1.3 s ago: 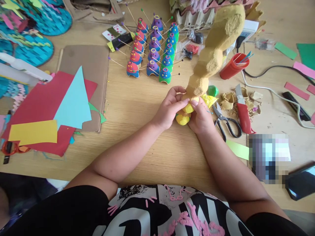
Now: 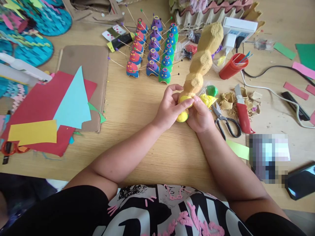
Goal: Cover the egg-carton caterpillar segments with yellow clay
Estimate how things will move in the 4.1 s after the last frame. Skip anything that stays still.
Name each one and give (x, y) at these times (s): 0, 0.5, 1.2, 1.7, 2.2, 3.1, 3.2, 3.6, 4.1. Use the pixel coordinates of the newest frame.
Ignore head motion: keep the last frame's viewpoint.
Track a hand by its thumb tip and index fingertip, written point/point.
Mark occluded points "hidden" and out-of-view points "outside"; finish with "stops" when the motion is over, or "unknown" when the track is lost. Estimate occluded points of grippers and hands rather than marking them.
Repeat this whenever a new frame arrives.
left hand: (194, 96)/(181, 85) (195, 99)/(184, 84) (194, 98)/(184, 83) (190, 97)/(183, 82) (187, 98)/(183, 81) (187, 92)/(185, 81) (191, 94)/(185, 82) (188, 93)/(184, 79) (186, 90)/(183, 79)

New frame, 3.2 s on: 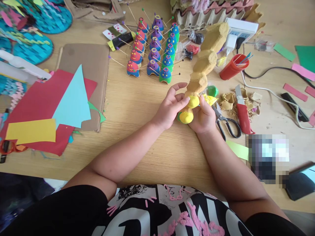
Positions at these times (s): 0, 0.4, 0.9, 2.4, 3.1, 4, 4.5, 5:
egg-carton strip with yellow clay: (201, 73) (201, 72) (198, 72) (198, 75) (203, 72) (194, 73) stops
left hand: (192, 94)/(185, 81) (189, 93)/(185, 79) (187, 90)/(183, 79) (196, 102)/(187, 82) (189, 89)/(184, 77) (184, 86)/(181, 73) (185, 85)/(183, 75) (181, 83)/(182, 77)
right hand: (200, 93)/(191, 94) (201, 92)/(188, 96) (196, 92)/(186, 97) (207, 89)/(190, 98) (204, 92)/(190, 94) (184, 104)/(186, 104) (183, 103)/(189, 107) (184, 102)/(189, 108)

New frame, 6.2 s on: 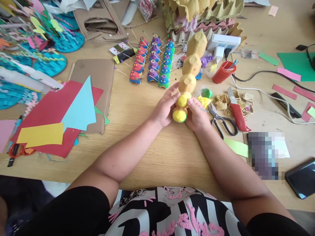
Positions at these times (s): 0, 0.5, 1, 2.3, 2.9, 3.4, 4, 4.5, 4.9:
left hand: (182, 89)/(182, 78) (180, 89)/(182, 76) (180, 88)/(181, 73) (183, 88)/(178, 73) (184, 90)/(177, 75) (182, 91)/(179, 74) (183, 92)/(179, 76) (183, 92)/(180, 76) (189, 95)/(181, 78)
right hand: (188, 97)/(185, 103) (188, 98)/(185, 102) (190, 96)/(184, 99) (185, 98)/(184, 100) (183, 95)/(187, 101) (188, 93)/(183, 101) (186, 94)/(186, 102) (186, 95)/(185, 101) (192, 92)/(185, 94)

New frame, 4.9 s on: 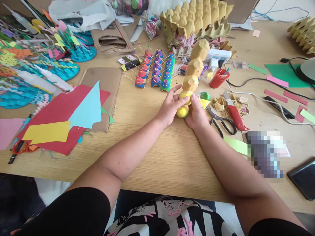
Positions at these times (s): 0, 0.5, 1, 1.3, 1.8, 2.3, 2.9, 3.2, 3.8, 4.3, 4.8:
egg-carton strip with yellow clay: (192, 78) (190, 78) (189, 79) (188, 80) (185, 82) (185, 82) (185, 84) (186, 83) stops
left hand: (189, 96)/(181, 83) (188, 94)/(178, 82) (185, 91)/(182, 81) (185, 92)/(177, 80) (182, 90)/(179, 81) (183, 90)/(178, 81) (182, 89)/(178, 80) (185, 88)/(178, 81) (192, 97)/(189, 89) (191, 101)/(189, 90) (191, 102)/(189, 91)
right hand: (192, 92)/(185, 96) (189, 93)/(188, 101) (189, 92)/(186, 99) (188, 93)/(186, 101) (186, 94)/(185, 99) (182, 97)/(184, 101) (184, 96)/(186, 101) (190, 90)/(182, 95) (196, 88)/(189, 94) (195, 90)/(190, 94) (194, 90)/(189, 95)

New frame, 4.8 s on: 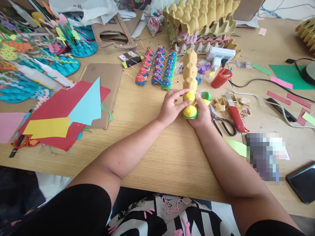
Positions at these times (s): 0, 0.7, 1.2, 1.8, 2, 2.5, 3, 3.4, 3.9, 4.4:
left hand: (192, 101)/(190, 90) (176, 85)/(179, 90) (183, 86)/(185, 98) (182, 82)/(184, 94) (179, 81)/(183, 94) (178, 80)/(183, 93) (180, 85)/(183, 90) (178, 81)/(183, 91) stops
right hand: (195, 90)/(190, 94) (198, 86)/(191, 95) (193, 91)/(189, 97) (216, 87)/(199, 94) (213, 85)/(200, 101) (197, 88)/(198, 94) (192, 93)/(193, 97) (189, 96)/(190, 100) (191, 97)/(191, 98) (188, 97)/(189, 99)

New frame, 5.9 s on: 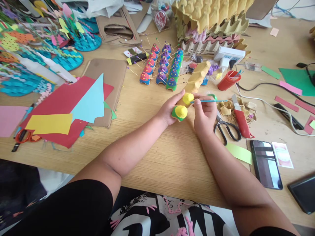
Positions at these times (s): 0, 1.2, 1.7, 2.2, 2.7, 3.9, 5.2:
left hand: (184, 81)/(195, 85) (186, 82)/(189, 96) (188, 83)/(187, 98) (191, 87)/(190, 98) (191, 85)/(187, 100) (191, 86)/(186, 99) (195, 91)/(187, 104)

